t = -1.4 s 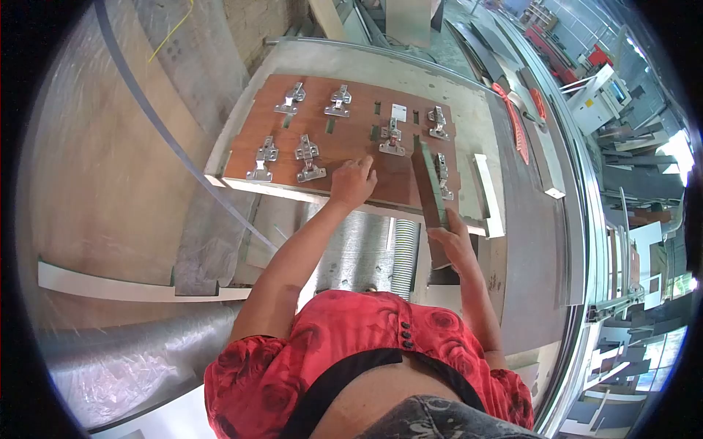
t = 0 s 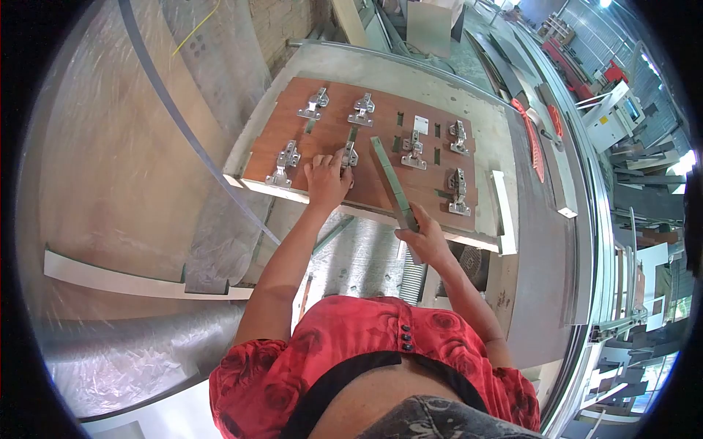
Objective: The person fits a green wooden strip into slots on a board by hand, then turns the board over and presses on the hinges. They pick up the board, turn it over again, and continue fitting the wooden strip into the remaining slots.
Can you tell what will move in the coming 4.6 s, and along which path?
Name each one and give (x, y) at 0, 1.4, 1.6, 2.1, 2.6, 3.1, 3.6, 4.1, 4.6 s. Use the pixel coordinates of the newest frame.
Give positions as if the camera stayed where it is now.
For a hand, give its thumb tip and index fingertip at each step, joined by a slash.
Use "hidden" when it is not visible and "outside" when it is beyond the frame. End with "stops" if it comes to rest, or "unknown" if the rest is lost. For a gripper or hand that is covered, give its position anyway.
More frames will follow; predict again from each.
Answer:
brown wooden strip with green edge: (397, 195) (392, 209) (388, 209) (388, 209) (389, 208) (388, 209) (389, 208) (386, 203) (381, 196)
left hand: (348, 170)/(341, 150) (347, 173)/(340, 159) (346, 174)/(338, 161) (347, 175)/(339, 161) (347, 174)/(338, 161) (348, 175)/(339, 162) (347, 175)/(339, 162) (350, 175)/(339, 160) (280, 174)/(262, 160)
right hand: (400, 232)/(406, 203) (394, 248)/(397, 238) (394, 247)/(397, 240) (393, 248)/(396, 238) (393, 248)/(397, 240) (391, 247)/(395, 240) (392, 249)/(395, 237) (393, 250)/(395, 240) (385, 235)/(387, 218)

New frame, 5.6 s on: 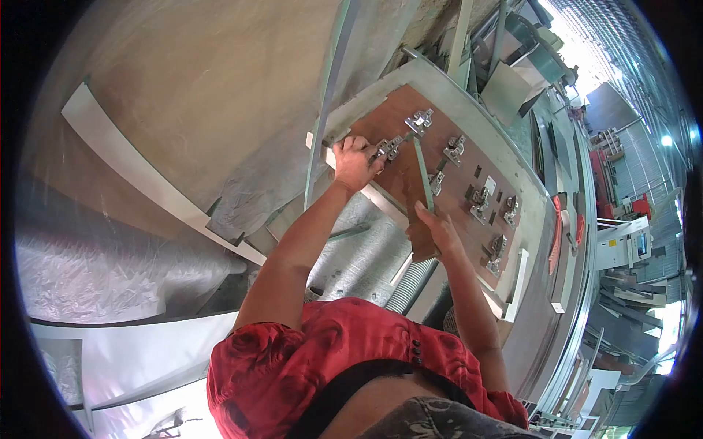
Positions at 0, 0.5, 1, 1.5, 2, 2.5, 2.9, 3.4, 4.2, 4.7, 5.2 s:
brown wooden strip with green edge: (421, 198) (426, 213) (418, 218) (426, 191) (430, 143) (430, 136) (417, 137) (452, 112) (443, 113) (433, 111) (422, 118)
left hand: (382, 161)/(378, 152) (380, 158)/(374, 146) (372, 165)/(366, 149) (378, 170)/(364, 145) (376, 175)/(360, 148) (375, 177)/(361, 150) (376, 178)/(355, 154) (380, 179)/(359, 151) (411, 229)/(405, 191) outside outside/(447, 438)
right hand: (416, 205)/(414, 209) (424, 231)/(421, 231) (420, 233)/(419, 231) (423, 205)/(423, 207) (436, 159)/(433, 156) (436, 148)/(433, 140) (426, 151)/(429, 131) (461, 128)/(451, 120) (447, 110)/(441, 118) (444, 116)/(434, 123) (386, 104)/(394, 126)

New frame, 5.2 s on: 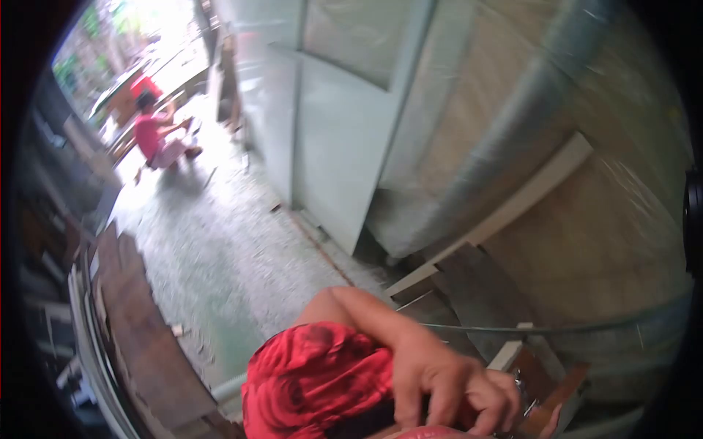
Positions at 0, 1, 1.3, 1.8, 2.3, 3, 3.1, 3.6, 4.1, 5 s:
brown wooden strip with green edge: (552, 404) (558, 396) (556, 412) (554, 416) (563, 394) (547, 435) outside outside outside outside
left hand: outside (339, 339)/(387, 323) (354, 331)/(406, 312) (379, 327)/(432, 316) (372, 331)/(426, 320) (436, 323)/(470, 304) (440, 332)/(475, 318) (508, 386)/(535, 376) (534, 372)/(539, 373) (536, 369)/(540, 371)
right hand: (561, 376)/(547, 386) (555, 337)/(537, 343) (568, 354)/(550, 355) (569, 356)/(551, 357) (566, 328)/(548, 330) outside/(527, 436) outside outside outside (553, 437)/(542, 437)

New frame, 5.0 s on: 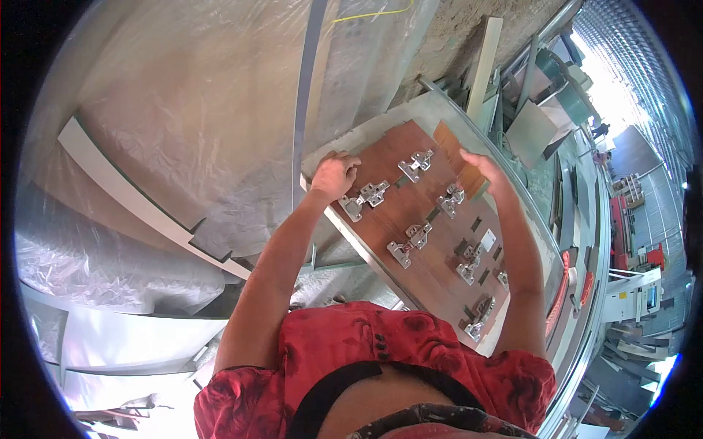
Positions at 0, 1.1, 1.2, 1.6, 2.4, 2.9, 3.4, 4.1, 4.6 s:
brown wooden strip with green edge: (461, 160) (418, 187) (422, 186) (430, 214) (456, 208) (462, 182) (443, 154) (411, 177) (423, 217)
right hand: (461, 151)/(456, 161) (416, 192)/(423, 188) (419, 194)/(426, 189) (431, 223)/(437, 217) (458, 203)/(459, 207) (461, 175)/(461, 185) (441, 145)/(447, 149) (413, 178)/(419, 180) (420, 226)/(428, 223)

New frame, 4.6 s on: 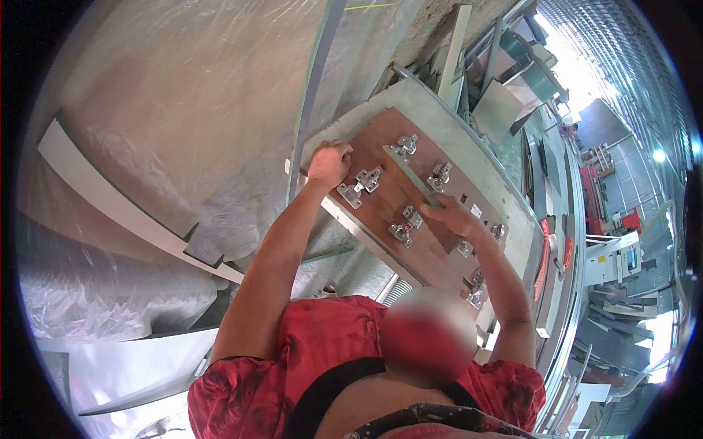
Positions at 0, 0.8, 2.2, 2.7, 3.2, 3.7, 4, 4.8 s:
brown wooden strip with green edge: (421, 198) (456, 173) (411, 154) (382, 151) (346, 143) (311, 176) (297, 194) (323, 185)
left hand: (345, 158)/(350, 151) (345, 156)/(349, 151) (351, 152)/(349, 144) (278, 269)/(271, 252) (248, 326)/(237, 316) (240, 334)/(230, 323) (233, 343)/(225, 331) (225, 349)/(218, 338)
right hand: (421, 206)/(425, 202) (459, 170)/(454, 179) (427, 156)/(419, 166) (403, 156)/(383, 172) (354, 149)/(344, 135) (314, 170)/(297, 179) (299, 188)/(285, 189) (330, 178)/(307, 193)

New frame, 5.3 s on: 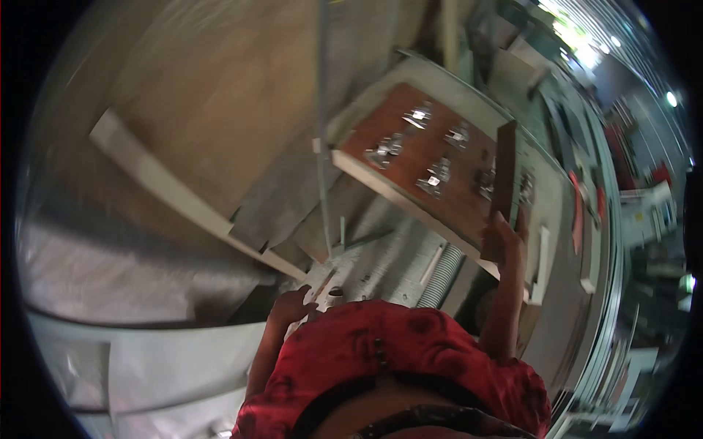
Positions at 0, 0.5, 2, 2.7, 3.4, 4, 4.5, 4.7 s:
brown wooden strip with green edge: (503, 192) (501, 222) (502, 168) (492, 145) (476, 132) (466, 161) (496, 166) (494, 180)
left hand: (317, 307)/(307, 289) (405, 234)/(402, 200) (433, 202)/(426, 177) stops
right hand: (504, 214)/(507, 206) (499, 249)/(497, 239) (502, 171)/(497, 173) (492, 137)/(487, 144) (473, 124)/(477, 133) (467, 164)/(466, 169) (499, 172)/(493, 171) (497, 182)/(493, 185)

